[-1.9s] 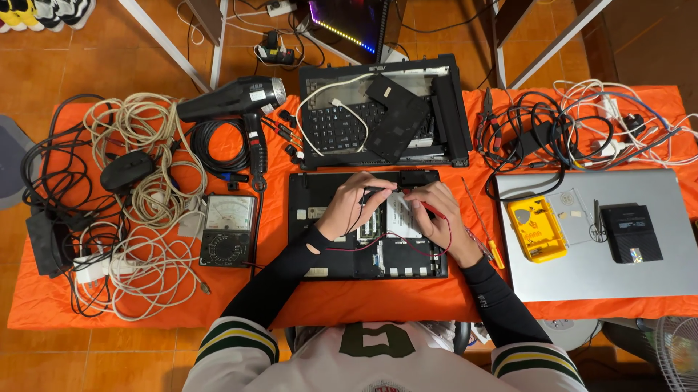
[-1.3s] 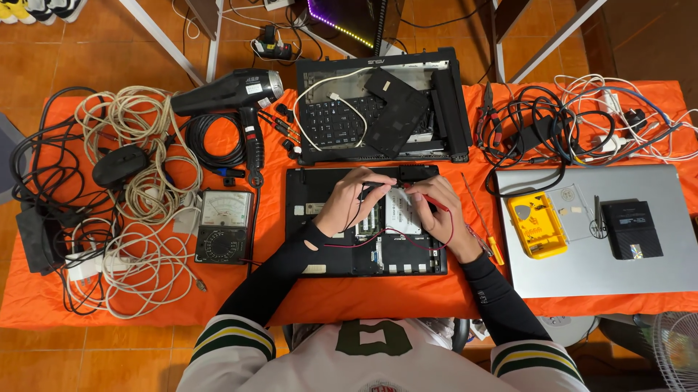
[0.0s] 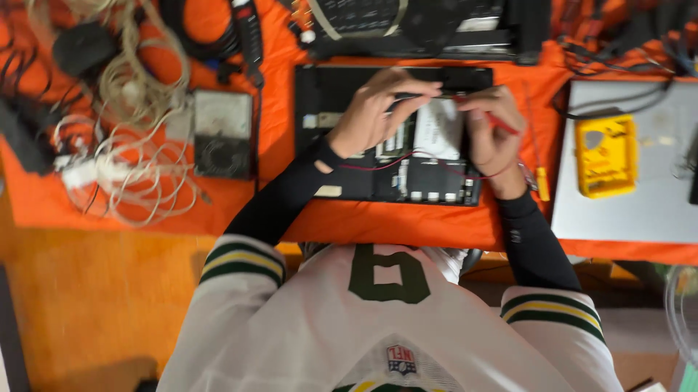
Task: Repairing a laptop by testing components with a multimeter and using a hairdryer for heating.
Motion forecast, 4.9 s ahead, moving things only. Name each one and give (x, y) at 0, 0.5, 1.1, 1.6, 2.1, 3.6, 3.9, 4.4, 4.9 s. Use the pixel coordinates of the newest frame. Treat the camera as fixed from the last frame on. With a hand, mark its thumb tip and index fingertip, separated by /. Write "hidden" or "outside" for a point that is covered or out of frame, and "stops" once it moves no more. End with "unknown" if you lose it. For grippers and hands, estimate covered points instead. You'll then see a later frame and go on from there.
left hand: (423, 102)/(431, 89) (428, 106)/(435, 92) (407, 107)/(428, 95) (417, 107)/(432, 93) (425, 109)/(434, 96) (419, 101)/(420, 91) (420, 103)/(420, 93) (420, 105)/(421, 95) (427, 103)/(428, 92)

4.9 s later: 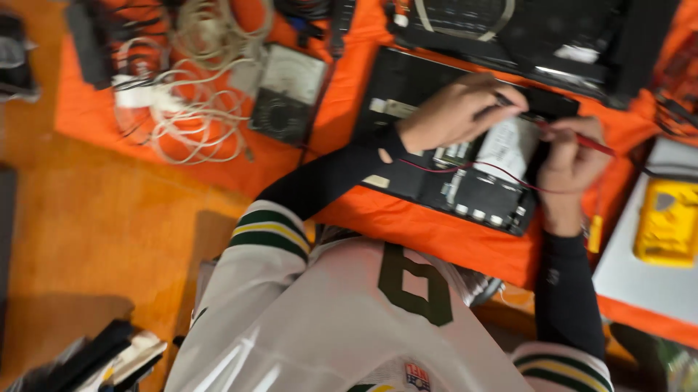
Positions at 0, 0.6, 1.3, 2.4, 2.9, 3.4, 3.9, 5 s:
red multimeter probe: (585, 140) (588, 139) (582, 138) (584, 140) (575, 144) stops
left hand: (513, 111)/(517, 101) (516, 115)/(522, 105) (512, 112)/(508, 105) (514, 109)/(514, 101) (506, 109)/(508, 100) (506, 115)/(505, 106) (508, 117)/(509, 109) (511, 121)/(510, 114)
right hand: (567, 129)/(551, 134) (568, 126)/(552, 134) (565, 127)/(550, 131) (565, 129)/(552, 131) (558, 133)/(545, 137) (555, 140)/(542, 141) stops

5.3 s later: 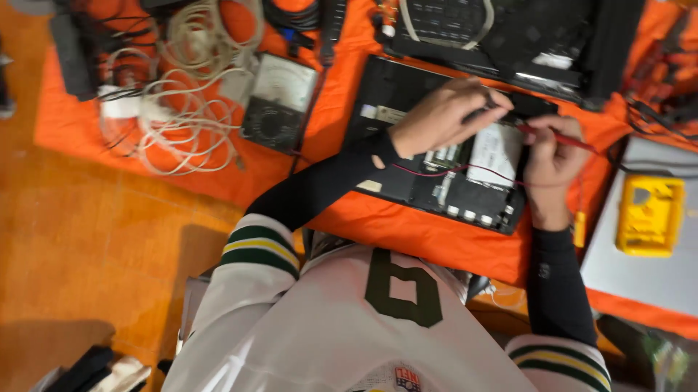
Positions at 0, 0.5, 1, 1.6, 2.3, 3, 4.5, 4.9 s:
red multimeter probe: (564, 138) (550, 135) (543, 134) (540, 136) (541, 136) (539, 137) (542, 137) (548, 139)
black multimeter probe: (490, 101) (474, 100) stops
left hand: (499, 117)/(501, 107) (492, 113)/(484, 107) (491, 114)/(481, 107) (490, 112)/(480, 105) (490, 113)/(480, 107) (489, 113)/(476, 109) (486, 111)/(475, 107) (486, 109)/(473, 101)
right hand: (542, 126)/(532, 126) (532, 124)/(529, 118) (525, 123)/(521, 119) (524, 125)/(520, 123) (522, 125)/(518, 124) (522, 125)/(518, 125) (523, 126)/(521, 126) (526, 126)/(522, 130)

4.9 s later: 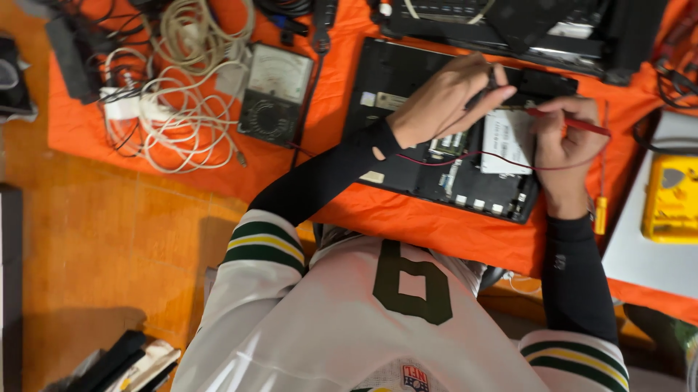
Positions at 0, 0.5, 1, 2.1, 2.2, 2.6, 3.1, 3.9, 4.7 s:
red multimeter probe: (575, 123) (573, 123) (569, 124) (563, 133) (562, 134) (573, 139) (564, 137) (573, 131) (559, 134)
black multimeter probe: (492, 79) (492, 81) (487, 86) (492, 86) (491, 86) (491, 86) (494, 91) (488, 99) (486, 102)
left hand: (506, 93)/(492, 84) (507, 97)/(496, 85) (505, 100)/(495, 91) (507, 102)/(498, 94) (508, 102)/(499, 92) (508, 103)/(500, 94) (509, 109)/(501, 100) (505, 110)/(500, 101) (502, 116)/(498, 106)
right hand: (550, 110)/(545, 114) (548, 107)/(548, 114) (547, 112)/(544, 111) (538, 120)/(537, 123) (537, 121)/(536, 124) (550, 121)/(548, 125) (542, 121)/(540, 125) (551, 118)/(546, 118) (539, 120)/(535, 121)

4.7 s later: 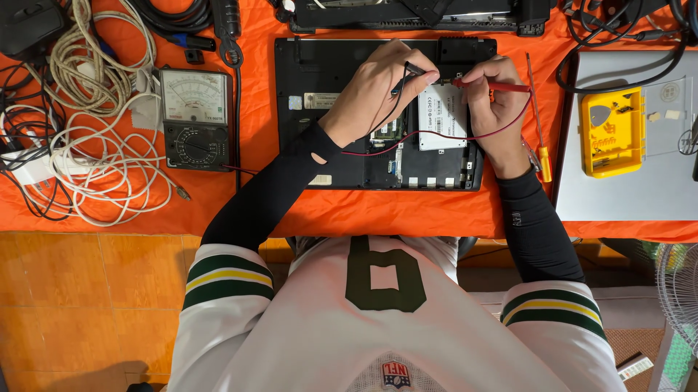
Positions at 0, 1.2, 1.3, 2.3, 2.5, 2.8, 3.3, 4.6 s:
left hand: (434, 81)/(428, 72) (436, 84)/(427, 74) (435, 84)/(427, 75) (436, 84)/(429, 75) (436, 84)/(429, 75) (436, 84)/(429, 74) (436, 84)/(430, 74) (439, 84)/(418, 86)

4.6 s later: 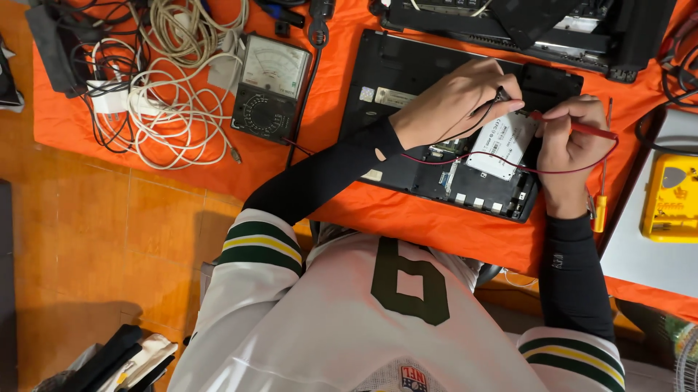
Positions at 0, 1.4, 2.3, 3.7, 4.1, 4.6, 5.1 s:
red multimeter probe: (580, 127) (570, 132) (564, 131) (565, 124) (572, 125) (567, 124) (573, 124)
black multimeter probe: (503, 95) (493, 91) (494, 91) (497, 84) (496, 84) (496, 83) (497, 77)
left hand: (517, 110)/(494, 107) (509, 105)/(501, 96) (509, 106)/(501, 96) (513, 98)/(507, 88) (512, 96)/(506, 89) (511, 96)/(506, 87) (512, 91)/(500, 80)
right hand: (560, 112)/(553, 119) (551, 117)/(546, 120) (545, 118)/(539, 120) (544, 109)/(538, 113) (551, 108)/(546, 112) (547, 106)/(541, 111) (547, 104)/(542, 110)

